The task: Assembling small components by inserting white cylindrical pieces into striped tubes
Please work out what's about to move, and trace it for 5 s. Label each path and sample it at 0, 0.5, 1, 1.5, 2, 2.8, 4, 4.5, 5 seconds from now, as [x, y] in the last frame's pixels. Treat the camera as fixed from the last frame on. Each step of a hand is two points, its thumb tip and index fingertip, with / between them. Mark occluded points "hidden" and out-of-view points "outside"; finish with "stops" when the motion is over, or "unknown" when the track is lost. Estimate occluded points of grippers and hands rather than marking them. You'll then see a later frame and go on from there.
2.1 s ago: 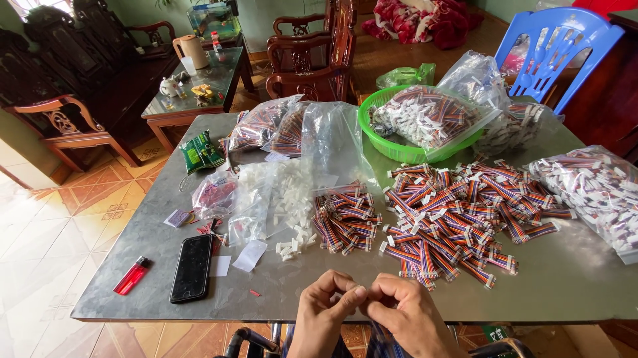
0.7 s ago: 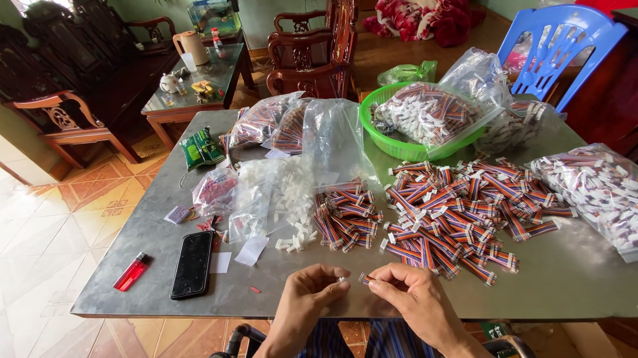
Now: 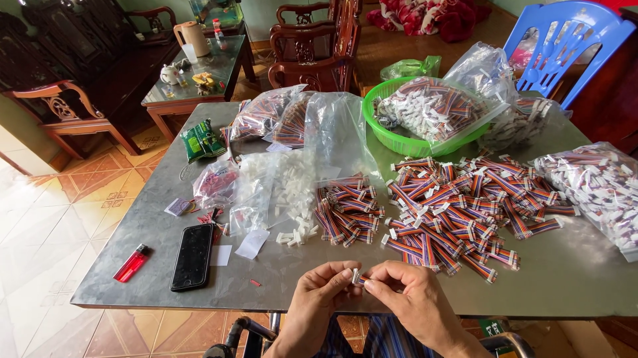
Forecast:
striped ribbon cable: [364, 280] [367, 283] [371, 286] [369, 285] [369, 283] [376, 287] [364, 285] stops
left hand: [351, 271]/[359, 266] [354, 276]/[362, 272] [357, 288]/[366, 273] [357, 285]/[363, 277] [354, 284]/[362, 275] [353, 281]/[361, 273] [353, 275]/[358, 285] [357, 278]/[357, 291] [353, 271]/[353, 286]
right hand: [368, 282]/[369, 292] [368, 284]/[377, 302] [373, 287]/[380, 307] [369, 288]/[374, 303] [368, 284]/[370, 299] [367, 293]/[376, 299] [362, 288]/[362, 296] stops

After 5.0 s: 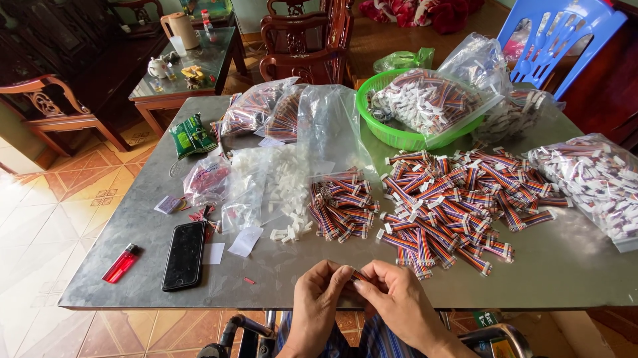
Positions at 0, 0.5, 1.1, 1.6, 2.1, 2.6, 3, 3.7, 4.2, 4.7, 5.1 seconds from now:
striped ribbon cable: hidden hidden hidden [356, 227] [352, 249] [362, 267] [363, 299] [370, 314] [366, 291] [363, 271] [364, 269]
left hand: [348, 267]/[349, 283] [347, 267]/[348, 281] [318, 247]/[317, 246] [323, 249]/[322, 248] [350, 273]/[352, 277] [359, 291]/[358, 299] [357, 290]/[354, 285] [362, 280]/[353, 286] [346, 268]/[342, 280] [288, 241]/[285, 240] [317, 263]/[321, 264]
right hand: [355, 283]/[356, 292] [355, 282]/[358, 295] [332, 232]/[348, 231] [346, 221]/[350, 229] [349, 270]/[347, 274] [354, 284]/[354, 283] [353, 283]/[361, 291] [358, 287]/[368, 300] [351, 279]/[348, 285] [367, 274]/[370, 286] [366, 270]/[369, 285]

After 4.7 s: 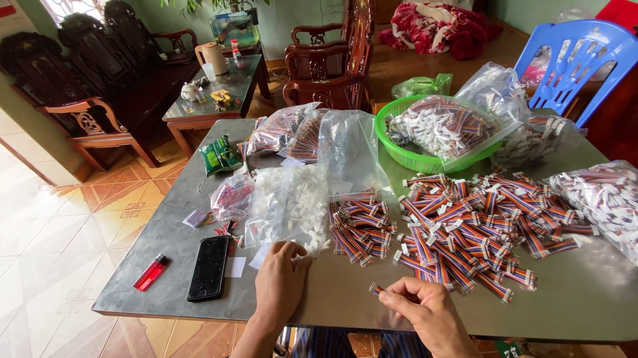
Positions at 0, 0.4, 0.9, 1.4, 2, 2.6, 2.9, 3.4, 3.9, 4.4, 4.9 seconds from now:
small white plastic connector: hidden hidden [366, 289] [368, 291] [375, 298] stops
left hand: [307, 259]/[304, 258] [335, 281]/[338, 282] [362, 287]/[368, 283] [365, 289]/[371, 287] [371, 301]/[376, 293] [373, 298]/[376, 291] [373, 296]/[376, 289] [372, 296]/[375, 288] [371, 297]/[375, 290] [368, 295]/[373, 289] [367, 289]/[372, 301]
right hand: [383, 295]/[386, 307] [382, 291]/[386, 306] [378, 296]/[373, 303] [379, 296]/[381, 308] [384, 301]/[389, 317] [386, 300]/[389, 312] [383, 299]/[389, 313] [383, 296]/[389, 312] [379, 303]/[386, 317] [377, 301]/[381, 314] [374, 298]/[378, 311]

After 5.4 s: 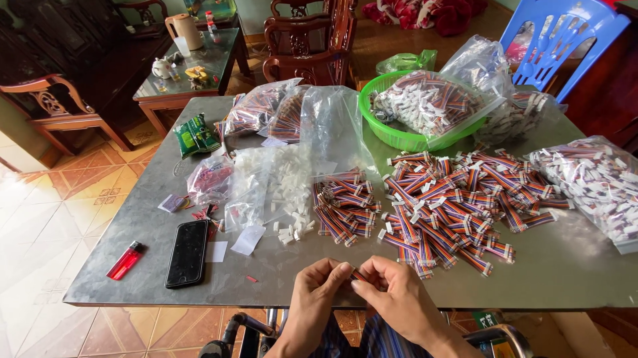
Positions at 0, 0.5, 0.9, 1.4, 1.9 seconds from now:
striped ribbon cable: [359, 276] [360, 275] [355, 272] [358, 277] [367, 299]
left hand: [348, 264]/[351, 282] [348, 262]/[351, 281] [345, 262]/[349, 281] [349, 279]/[354, 264] [348, 278]/[356, 266]

